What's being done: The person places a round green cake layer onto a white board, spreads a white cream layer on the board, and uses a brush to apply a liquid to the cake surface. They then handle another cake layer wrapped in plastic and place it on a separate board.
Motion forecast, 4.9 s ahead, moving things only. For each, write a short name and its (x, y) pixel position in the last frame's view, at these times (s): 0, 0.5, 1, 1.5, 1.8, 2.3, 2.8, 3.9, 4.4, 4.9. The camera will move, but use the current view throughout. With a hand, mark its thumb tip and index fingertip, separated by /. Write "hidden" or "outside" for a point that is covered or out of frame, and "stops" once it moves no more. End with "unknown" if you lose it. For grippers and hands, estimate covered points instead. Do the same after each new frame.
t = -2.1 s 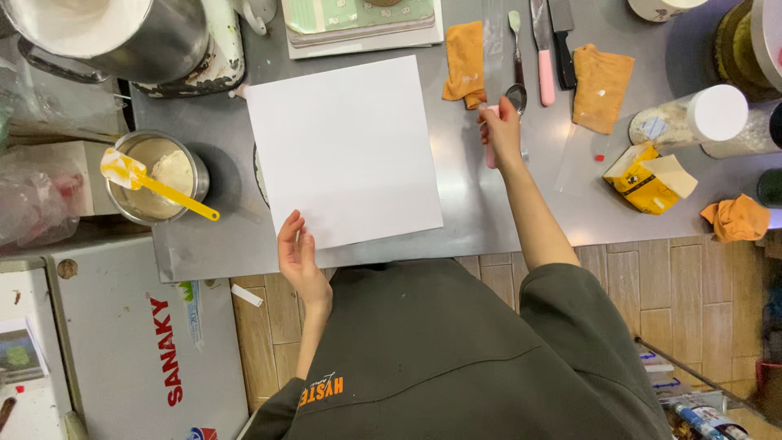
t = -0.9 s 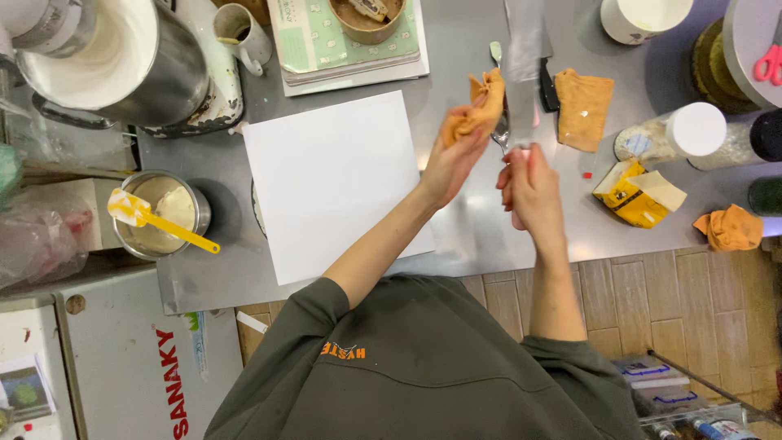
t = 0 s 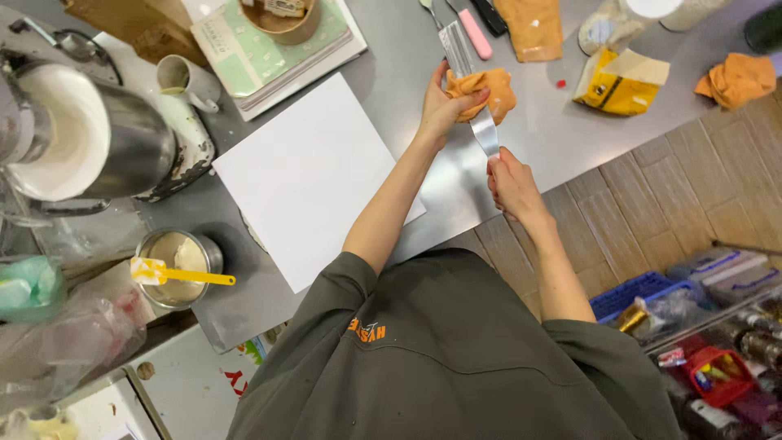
pink-handled offset spatula: (479, 116) (574, 229) (562, 236) (560, 243) (549, 238) (546, 238) (560, 232) (664, 204) (552, 109) (488, 157)
orange cloth: (484, 93) (465, 40) (416, 68) (395, 40) (398, 58) stops
metal spoon: (463, 81) (463, 81) (463, 81) (463, 81) (455, 84) outside outside hidden hidden hidden
beige paper tissue: (640, 67) (640, 67) (640, 67) (640, 67) (640, 67) (640, 67) (640, 67) (688, 52) (554, 158) (424, 51)
left hand: (483, 92)/(446, 62) (462, 31)/(459, 22) (471, 74)/(464, 35) (408, 46)/(376, 7) (444, 103)/(431, 91) outside outside (659, 43)/(668, 32) (552, 162)/(553, 154) (399, 20)/(401, 11)
right hand: (494, 161)/(491, 175) (576, 277)/(564, 288) (564, 280)/(557, 284) (559, 283)/(557, 288) (550, 278)/(551, 283) (551, 279)/(552, 283) (561, 266)/(559, 268) (617, 248)/(628, 243) (535, 194)/(548, 183) (497, 224)/(508, 213)

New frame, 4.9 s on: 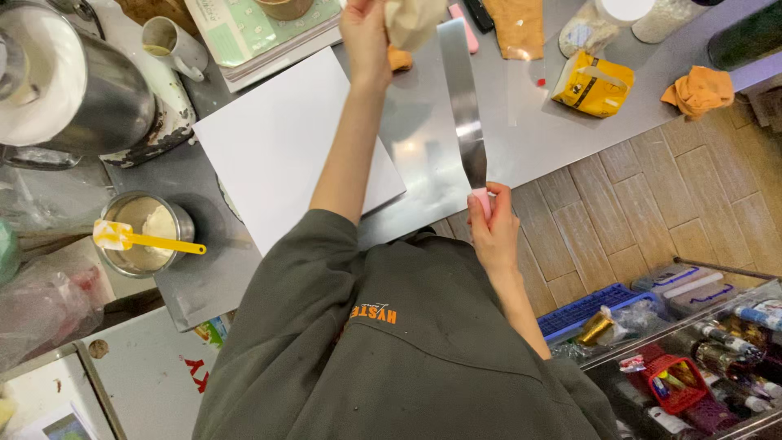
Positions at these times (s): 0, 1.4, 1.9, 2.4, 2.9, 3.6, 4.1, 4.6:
pink-handled offset spatula: (468, 128) (437, 108) (495, 106) (473, 129) (552, 212) (530, 236) (522, 163) (469, 106)
beige paper tissue: (413, 20) (434, 136) (438, 127) (480, 168) (438, 172) (472, 92) (376, 247) (224, 321)
left hand: outside (438, 128)/(451, 122) (436, 134)/(450, 116) (485, 153)/(476, 142) (458, 183)/(433, 150) (482, 101)/(468, 68) (379, 250)/(374, 221) (219, 320)/(193, 315)
right hand: (474, 195)/(484, 186) (451, 186)/(437, 196) (484, 185)/(487, 167) (483, 211)/(515, 181) (534, 267)/(558, 250) (523, 279)/(542, 266) (524, 216)/(540, 196) (474, 179)/(483, 157)

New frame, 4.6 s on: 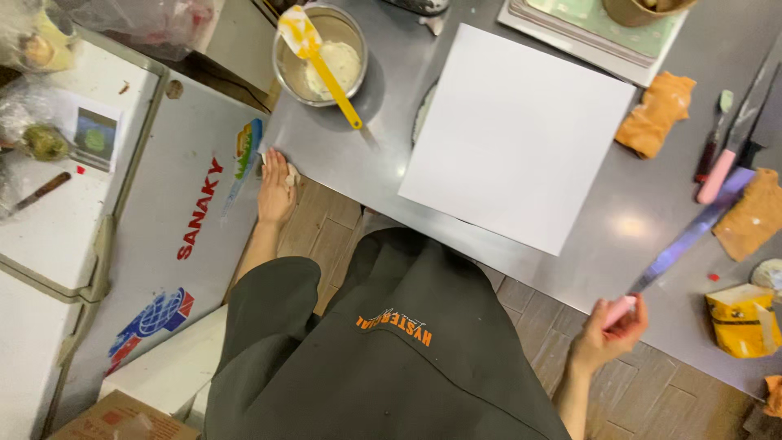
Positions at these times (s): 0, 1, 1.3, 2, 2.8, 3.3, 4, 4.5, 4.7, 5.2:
pink-handled offset spatula: (672, 254) outside outside (487, 102) (528, 208) (497, 181) (491, 196) (374, 7) outside outside
beige paper tissue: (291, 178) (291, 108) (291, 107) (280, 105) (391, 184) (392, 183) (391, 188) (375, 208) (366, 202) (359, 201)
left hand: (290, 176)/(276, 151) (296, 109)/(279, 87) (296, 111)/(278, 88) (284, 113)/(276, 82) (411, 181)/(409, 186) (410, 180)/(408, 185) (411, 183)/(409, 188) (393, 196)/(395, 208) (379, 194)/(381, 205) (372, 194)/(376, 202)
right hand: (604, 301)/(633, 297) outside outside (499, 181)/(510, 154) (522, 253)/(532, 238) (498, 233)/(506, 217) (496, 250)/(504, 232) (419, 82)/(410, 54) outside (414, 29)/(422, 11)

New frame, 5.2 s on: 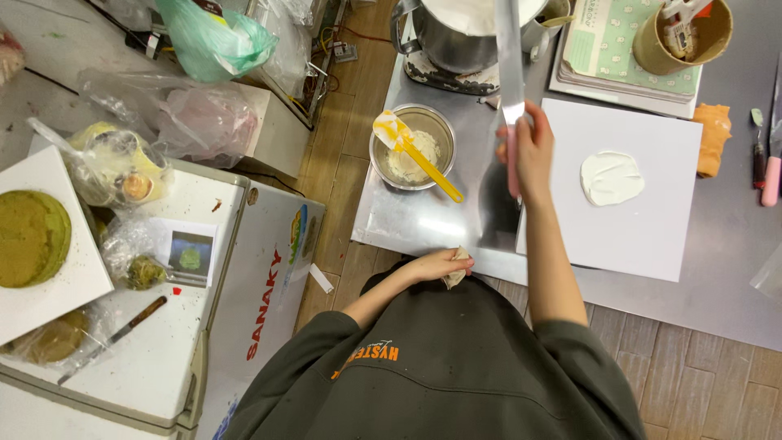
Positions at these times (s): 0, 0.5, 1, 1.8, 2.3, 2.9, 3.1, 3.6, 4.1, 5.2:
pink-handled offset spatula: (511, 92) (494, 223) (489, 209) (487, 197) stops
beige paper tissue: (456, 269) (446, 272) (417, 306) (134, 333) stops
round green cake layer: (27, 238) (27, 238) (27, 238) (27, 238) (27, 238) (27, 238) (44, 228) (37, 227) outside (618, 176)
left hand: (471, 261)/(470, 267) (442, 253)/(459, 267) (414, 307)/(408, 303) (57, 289)/(23, 298) (17, 226)/(15, 233) outside (89, 334)/(52, 337) (121, 396)/(109, 393) (73, 288)/(51, 272) (579, 177)/(573, 163)
right hand: (522, 119)/(521, 103) (491, 251)/(495, 236) (477, 225)/(492, 205) (343, 298)/(335, 286) (309, 292)/(302, 285) (96, 226)/(83, 210) (48, 200)/(71, 175) (10, 203)/(10, 176) outside (656, 180)/(680, 165)

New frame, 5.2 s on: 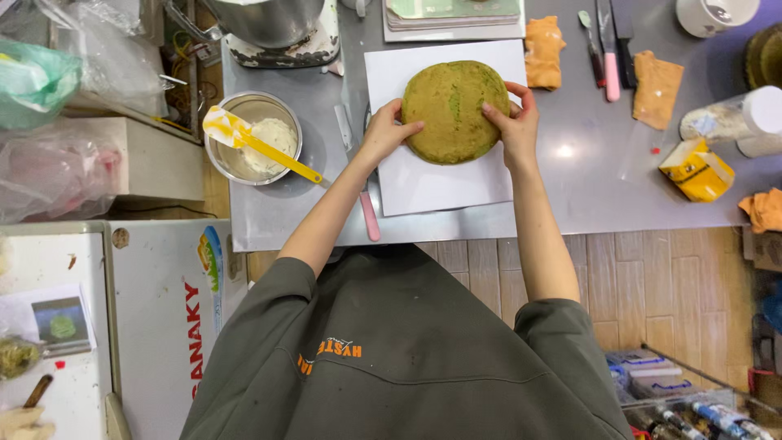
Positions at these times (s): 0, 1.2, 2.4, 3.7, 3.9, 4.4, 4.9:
light green pastry brush: hidden outside hidden (475, 149) (522, 145) (492, 104) (511, 154)
left hand: (422, 123)/(416, 110) (485, 141)/(477, 94) (382, 166)/(373, 140) (410, 221)/(411, 194) stops
right hand: (486, 107)/(505, 86) outside unknown

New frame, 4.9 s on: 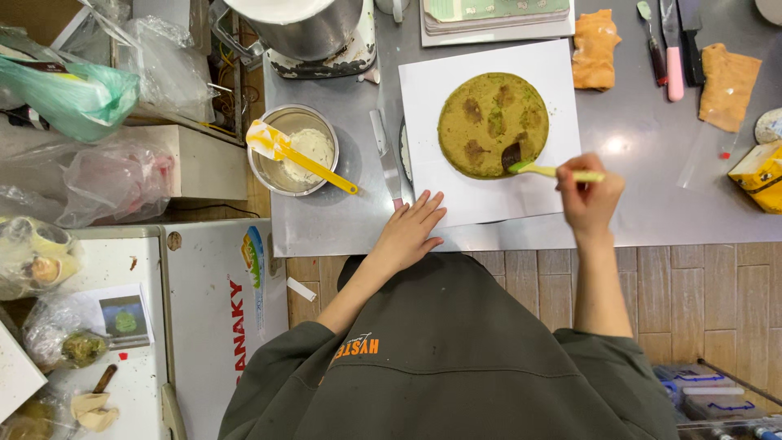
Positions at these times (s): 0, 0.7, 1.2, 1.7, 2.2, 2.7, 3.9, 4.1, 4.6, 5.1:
pink-handled offset spatula: (389, 169) (389, 169) (389, 169) (388, 174) (388, 181) (414, 213) (585, 183) stops
light green pastry brush: (550, 171) outside outside stops
small clear plastic bag with red tab: (706, 156) (706, 156) (706, 156) (706, 156) (706, 156) (706, 156) (706, 156) (699, 150) (720, 155) outside
left hand: (439, 241)/(442, 210) (423, 239)/(424, 214) (410, 239)/(408, 218) (422, 235)/(400, 227) (407, 231)/(398, 239) (389, 284)/(381, 273) (430, 263)/(410, 265) (461, 262)/(438, 263) (485, 248)/(457, 242) (495, 231)/(471, 220)
right hand: (562, 162)/(565, 170) outside (427, 27)/(423, 7) (473, 255)/(465, 251) (418, 251)/(411, 243) (435, 242)/(429, 246) (685, 150)/(705, 146) (687, 144)/(736, 138) (709, 134)/(709, 119) outside

